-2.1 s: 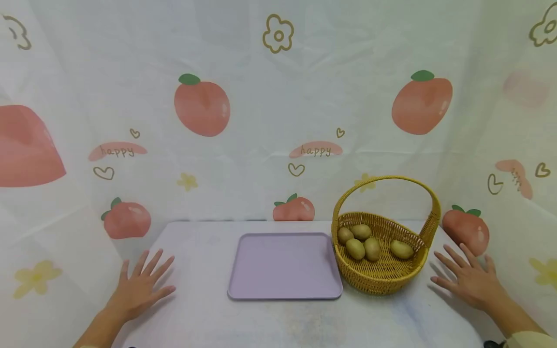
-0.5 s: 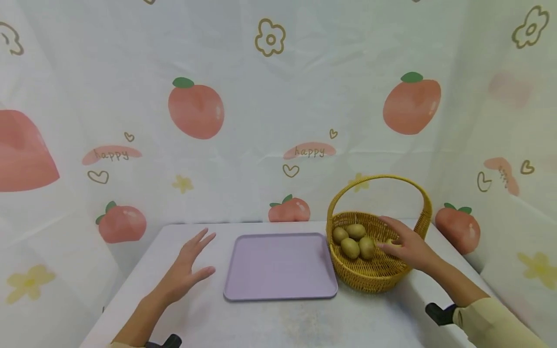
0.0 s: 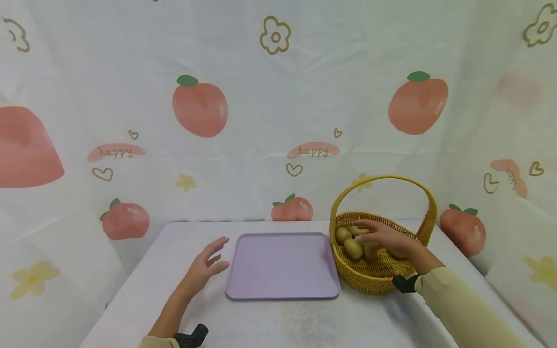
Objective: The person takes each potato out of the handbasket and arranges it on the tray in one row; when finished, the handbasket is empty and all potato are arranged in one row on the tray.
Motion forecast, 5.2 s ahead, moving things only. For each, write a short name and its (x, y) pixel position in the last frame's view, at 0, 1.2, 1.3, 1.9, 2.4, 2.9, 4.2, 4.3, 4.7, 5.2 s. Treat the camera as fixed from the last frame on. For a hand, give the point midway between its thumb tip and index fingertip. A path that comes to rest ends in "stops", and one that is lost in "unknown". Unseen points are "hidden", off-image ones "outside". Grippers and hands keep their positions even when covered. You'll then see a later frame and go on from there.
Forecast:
yellow potato: (353, 249) (352, 251) (351, 252) (350, 239) (346, 237) (313, 246) (240, 269) stops
left hand: (224, 252) (229, 275) (229, 276) stops
right hand: (354, 232) (340, 250) (338, 252) (345, 245) (341, 242) (305, 250) (232, 273) (234, 272) (254, 270) (300, 257)

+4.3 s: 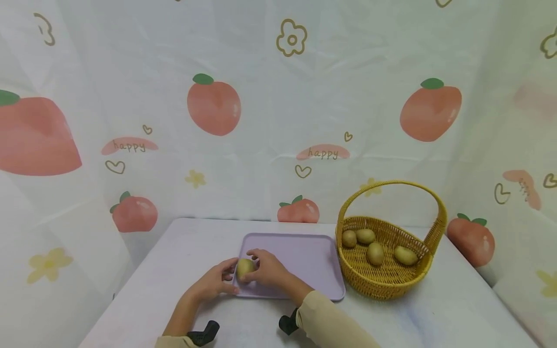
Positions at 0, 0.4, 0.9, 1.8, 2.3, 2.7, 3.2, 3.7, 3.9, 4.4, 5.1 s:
yellow potato: (375, 254) (375, 254) (375, 254) (375, 254) (374, 256) (372, 252) (368, 246) (352, 253) (340, 260) (309, 267) (273, 267)
right hand: (241, 270) (261, 268) (307, 258) (357, 240) (363, 257) (366, 256) (361, 248) (345, 258) (332, 266) (301, 273) (266, 273)

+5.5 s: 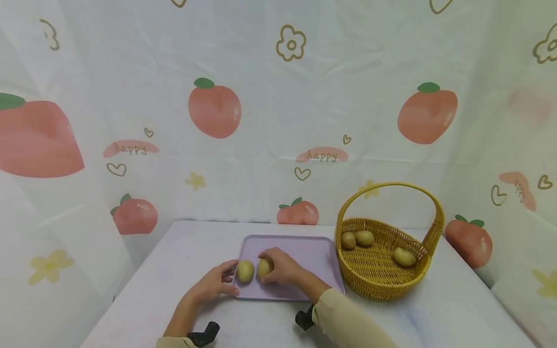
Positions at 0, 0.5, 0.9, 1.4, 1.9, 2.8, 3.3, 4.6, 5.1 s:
right hand: (258, 273) (257, 274) (260, 272) (296, 261) (340, 249) (357, 231) (357, 237) (357, 236) (353, 241)

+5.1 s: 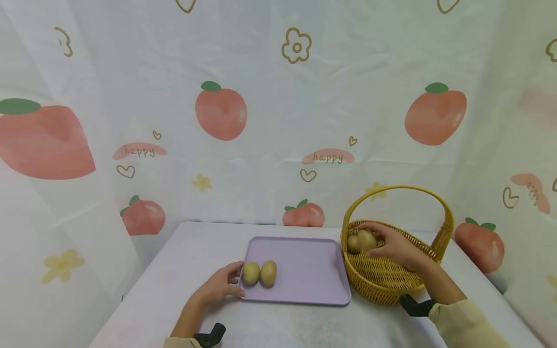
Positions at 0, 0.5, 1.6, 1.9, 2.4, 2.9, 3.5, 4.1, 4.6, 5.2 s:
yellow potato: (366, 240) (327, 253) (284, 270) stops
small brownish potato: (353, 244) (353, 244) (353, 244) (353, 244) (353, 244) (353, 244) (353, 244) (353, 244) (360, 240) (356, 256)
right hand: (360, 243) (319, 255) (279, 272) (284, 270) (318, 255) (349, 245) (351, 239) (350, 247) (357, 245) (352, 260)

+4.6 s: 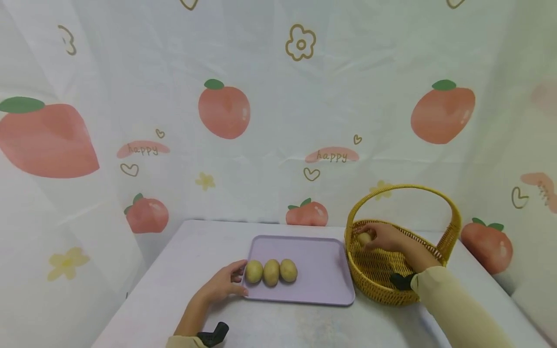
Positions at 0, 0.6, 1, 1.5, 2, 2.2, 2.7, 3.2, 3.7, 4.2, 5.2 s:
small brownish potato: (365, 240) (361, 256) (335, 261) (310, 270) (305, 271) stops
right hand: (361, 244) (356, 260) (330, 265) (304, 273) (299, 274) (299, 272) (326, 257) (375, 237) (389, 233) (391, 237) (392, 256)

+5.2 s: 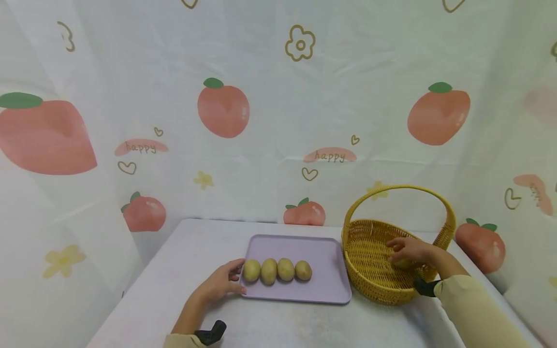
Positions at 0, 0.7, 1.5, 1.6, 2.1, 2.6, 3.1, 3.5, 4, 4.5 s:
oblong yellow potato: (403, 260) (390, 256) (374, 250) (371, 247) (355, 251) (329, 268) (321, 276) stops
right hand: (388, 255) (381, 260) (368, 255) (364, 251) (347, 253) (323, 272) (314, 276) (311, 276) (310, 272) (310, 270)

